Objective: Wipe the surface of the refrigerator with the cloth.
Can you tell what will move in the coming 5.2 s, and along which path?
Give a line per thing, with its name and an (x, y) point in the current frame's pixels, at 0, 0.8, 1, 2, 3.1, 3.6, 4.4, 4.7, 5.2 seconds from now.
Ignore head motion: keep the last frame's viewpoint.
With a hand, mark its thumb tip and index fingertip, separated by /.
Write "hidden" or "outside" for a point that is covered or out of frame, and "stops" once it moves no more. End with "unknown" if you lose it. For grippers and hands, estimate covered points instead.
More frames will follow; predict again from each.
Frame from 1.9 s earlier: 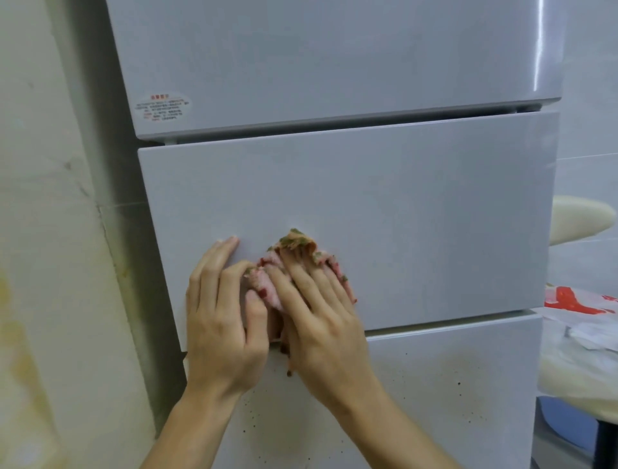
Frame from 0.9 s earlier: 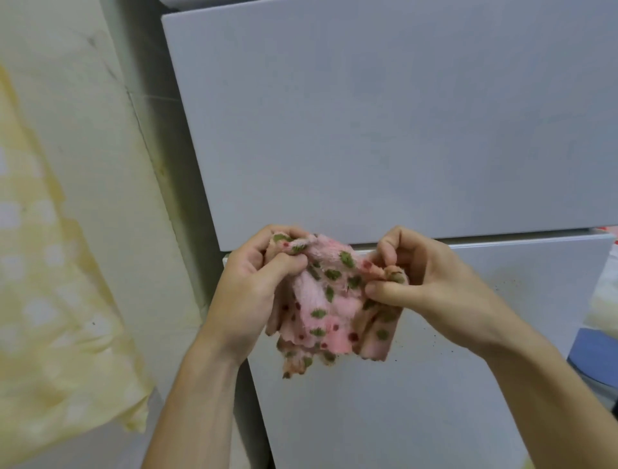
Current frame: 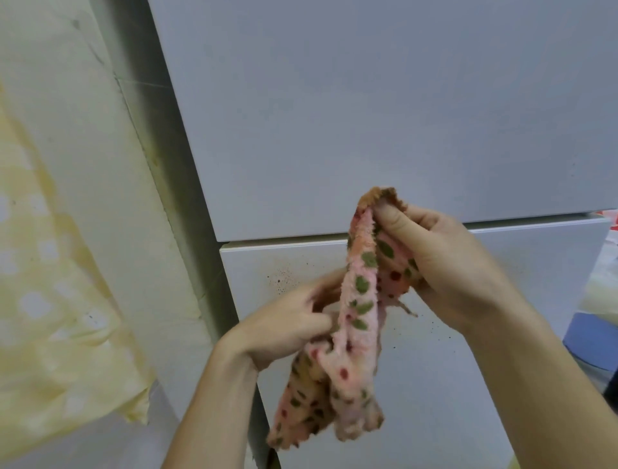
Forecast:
pink patterned cloth: (355, 319) (362, 308) (359, 295) (380, 288) (375, 303) (360, 289) (359, 320) (355, 312) (384, 305)
left hand: (350, 320)/(379, 281) (292, 244)/(269, 264) (273, 230)/(291, 254) (265, 265)/(273, 250) (254, 276)/(261, 261) (257, 251)/(303, 249) (346, 264)/(383, 268) (324, 273)/(365, 266) (344, 291)/(354, 278)
right hand: (376, 203)/(358, 235) (425, 193)/(424, 231) (419, 223)/(412, 271) (452, 247)/(452, 259) (469, 246)/(445, 229) (430, 230)/(411, 253) (349, 250)/(346, 212) (400, 214)/(381, 202) (374, 230)/(361, 271)

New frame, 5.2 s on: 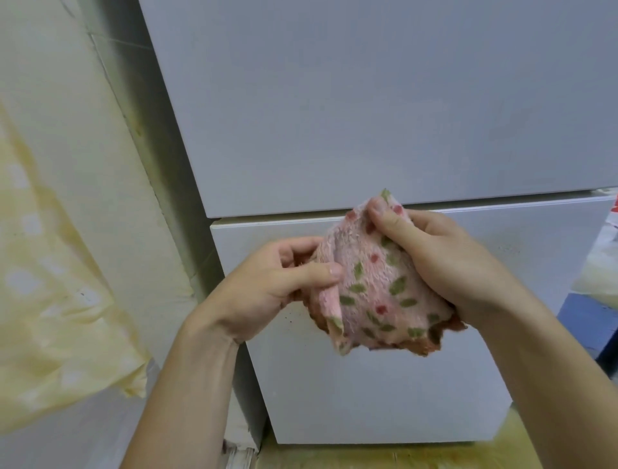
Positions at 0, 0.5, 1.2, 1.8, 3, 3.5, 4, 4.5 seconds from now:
pink patterned cloth: (379, 282) (404, 231) (310, 143) (214, 78) (385, 152) (469, 29) (590, 7) (609, 149)
left hand: (338, 269)/(349, 255) (270, 219)/(284, 211) (165, 144)/(149, 106) (109, 103)/(82, 48) (237, 129)/(217, 70) (290, 129)/(261, 65) (327, 138)/(313, 70) (325, 136)/(312, 68)
right hand: (371, 204)/(356, 248) (412, 153)/(383, 182) (254, 169)/(273, 105) (178, 107)/(162, 34) (351, 171)/(366, 116) (426, 59)/outside (528, 26)/outside (564, 167)/outside

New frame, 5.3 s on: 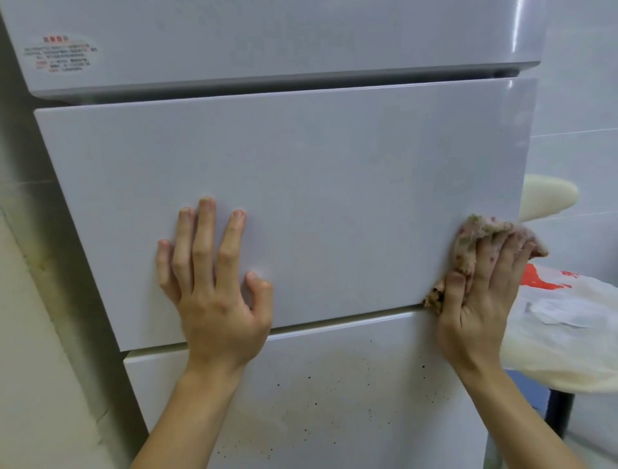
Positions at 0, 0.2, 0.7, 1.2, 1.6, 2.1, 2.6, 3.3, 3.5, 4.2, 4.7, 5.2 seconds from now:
pink patterned cloth: (483, 261) (476, 229) (486, 154) (482, 196) (488, 185) (481, 150) (444, 244) (368, 276) (396, 167) (409, 256) (411, 244) (484, 238)
right hand: (460, 267)/(497, 229) (450, 231)/(478, 192) (465, 160)/(494, 120) (449, 201)/(471, 156) (468, 191)/(481, 154) (451, 155)/(461, 115) (408, 261)/(413, 216) (338, 294)/(334, 258) (354, 172)/(371, 126) (388, 267)/(395, 223) (384, 247)/(409, 208) (467, 235)/(499, 202)

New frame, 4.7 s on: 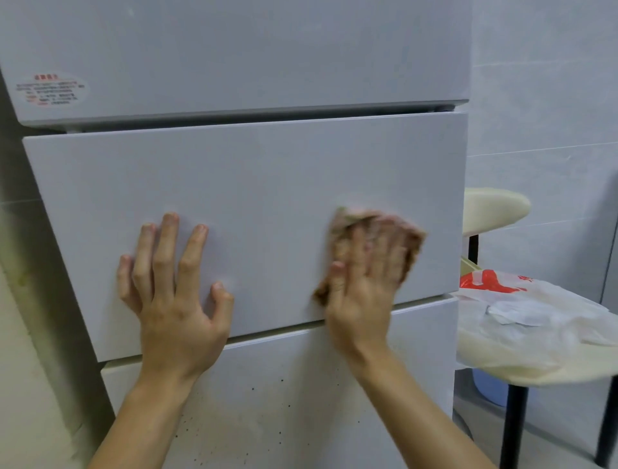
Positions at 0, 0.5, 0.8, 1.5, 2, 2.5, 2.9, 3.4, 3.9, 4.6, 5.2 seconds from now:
pink patterned cloth: (369, 253) (433, 248) (416, 157) (402, 176) (227, 304) (279, 156) (175, 326) (134, 178) (111, 260) (160, 314) (363, 261)
left hand: (218, 279)/(195, 224) (217, 278)/(194, 224) (219, 276)/(195, 223) (192, 277)/(178, 228) (147, 294)/(138, 243) (122, 301)/(108, 248) (81, 304)/(62, 253) (46, 312)/(29, 259) (30, 327)/outside (77, 314)/(60, 266) (131, 311)/(104, 267)
right hand: (346, 256)/(367, 222) (418, 244)/(445, 215) (395, 157)/(419, 125) (380, 178)/(404, 147) (222, 324)/(189, 290) (251, 165)/(268, 125) (185, 350)/(135, 316) (114, 197)/(97, 145) (131, 288)/(80, 228) (168, 336)/(129, 291) (348, 272)/(361, 237)

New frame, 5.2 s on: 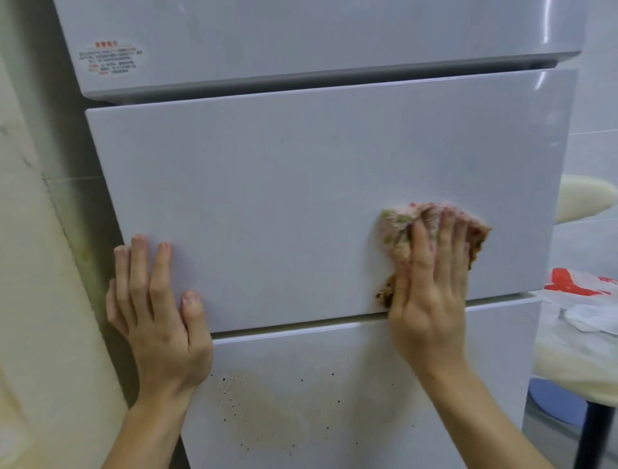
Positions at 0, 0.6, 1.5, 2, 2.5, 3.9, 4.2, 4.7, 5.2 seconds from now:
pink patterned cloth: (430, 250) (408, 264) (473, 288) (362, 315) (263, 336) (214, 430) outside (223, 390) (239, 454)
left hand: (184, 292)/(158, 246) (183, 310)/(151, 264) (193, 307)/(154, 263) (166, 348)/(121, 297) (150, 363)/(100, 317) (131, 400)/(103, 355) (134, 406)/(99, 364) (125, 414)/(94, 367) (140, 429)/(100, 396)
right hand: (409, 262)/(429, 222) (382, 279)/(412, 240) (451, 298)/(488, 264) (347, 330)/(347, 289) (252, 354)/(246, 312) (212, 434)/(185, 408) outside (221, 394)/(201, 366) (250, 459)/(213, 434)

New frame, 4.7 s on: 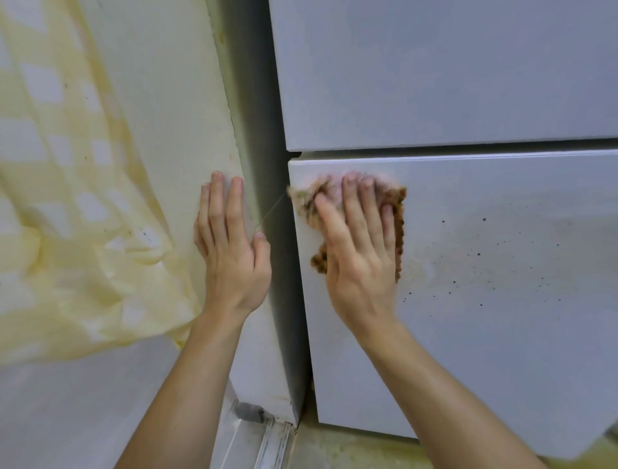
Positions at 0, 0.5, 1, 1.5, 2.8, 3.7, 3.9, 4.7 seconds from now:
pink patterned cloth: (352, 220) (354, 291) (335, 318) (408, 173) (381, 328) (407, 315) (427, 225) (470, 232)
left hand: (253, 234)/(228, 180) (262, 252)/(231, 213) (247, 252)/(227, 210) (272, 250)/(245, 211) (320, 258)/(293, 215) (324, 260)/(298, 218) (328, 261)/(305, 217) (346, 262)/(335, 216)
right hand: (346, 229)/(335, 188) (361, 301)/(333, 267) (341, 330)/(306, 305) (400, 208)/(399, 140) (392, 345)/(358, 311) (422, 330)/(383, 295) (435, 240)/(416, 201) (473, 248)/(463, 207)

